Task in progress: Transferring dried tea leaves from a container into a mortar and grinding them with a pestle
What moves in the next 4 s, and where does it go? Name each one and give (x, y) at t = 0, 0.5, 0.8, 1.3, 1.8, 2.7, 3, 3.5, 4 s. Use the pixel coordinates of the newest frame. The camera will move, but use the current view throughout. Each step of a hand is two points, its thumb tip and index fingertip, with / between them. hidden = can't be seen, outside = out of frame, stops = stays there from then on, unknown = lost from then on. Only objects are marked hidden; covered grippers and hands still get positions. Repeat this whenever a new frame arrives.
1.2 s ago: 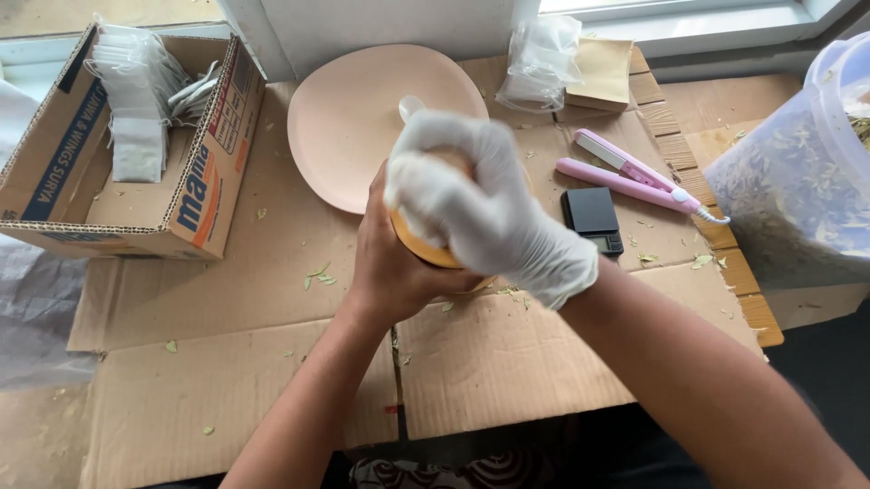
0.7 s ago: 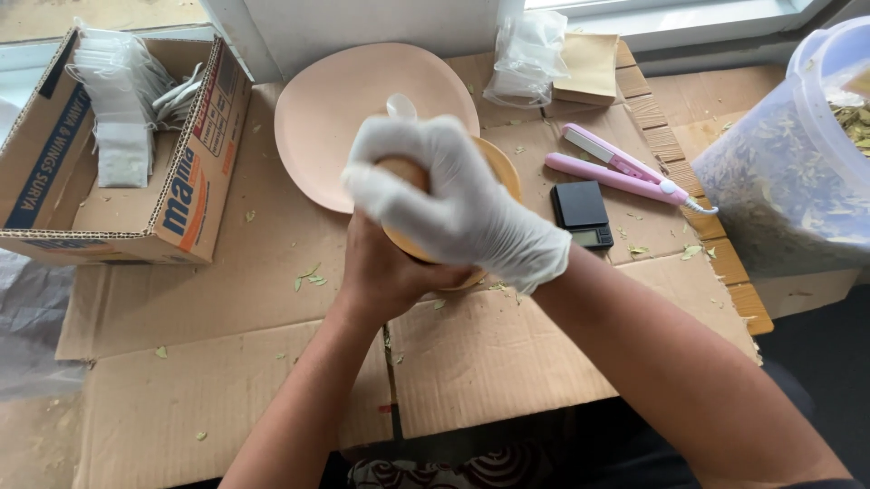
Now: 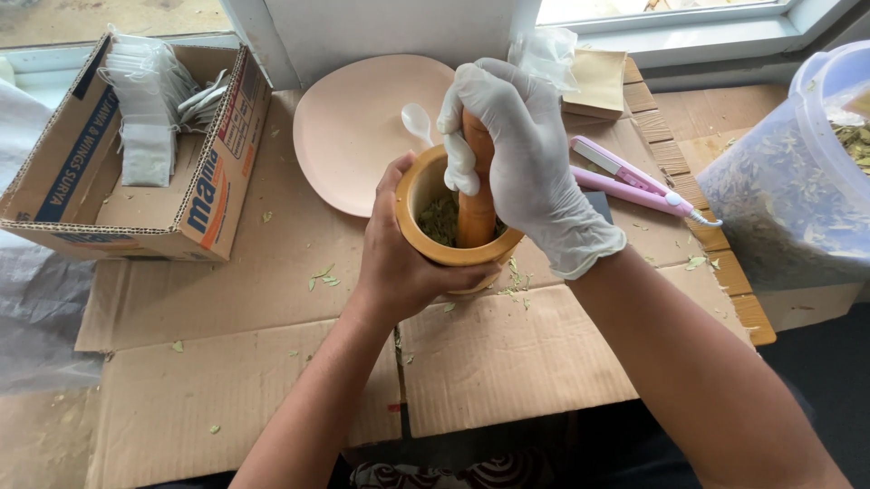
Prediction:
wooden pestle: (477, 174) (480, 184) (464, 188) (469, 165) (451, 172) (480, 170) (454, 174) (438, 162) (492, 148)
left hand: (494, 266)/(433, 163) (495, 268)/(416, 159) (495, 268)/(411, 158) (491, 270)/(425, 162) (492, 272)/(412, 156) (490, 267)/(434, 161) (489, 269)/(413, 158) stops
right hand: (463, 83)/(453, 134) (472, 117)/(454, 161) (445, 143)/(431, 175) (448, 39)/(438, 113) (422, 80)/(423, 137) (489, 89)/(463, 138) (442, 120)/(427, 155) (413, 50)/(405, 98) (553, 12)/(512, 70)

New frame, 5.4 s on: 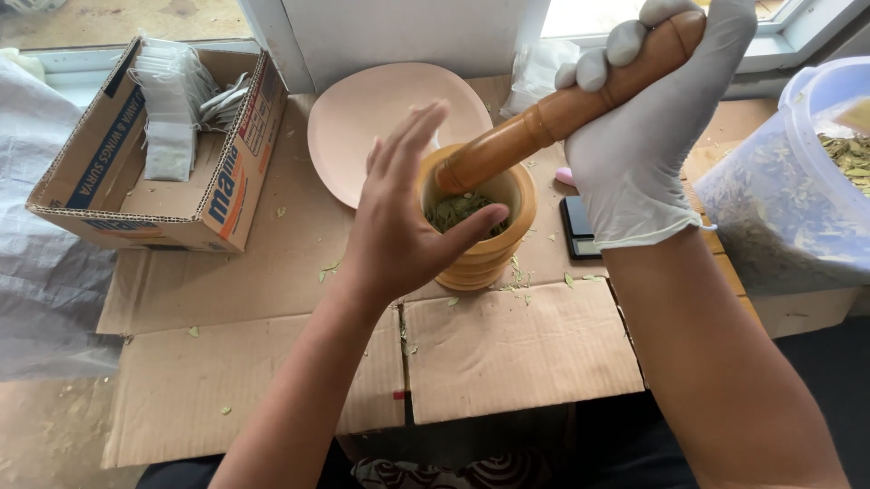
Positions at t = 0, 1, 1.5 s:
wooden pestle: (568, 109) (285, 221) (183, 285)
left hand: (499, 215)/(443, 112) (227, 238)/(245, 194) (226, 269)/(236, 252)
right hand: outside/(650, 28) (314, 247)/(296, 194) (227, 300)/(244, 289)

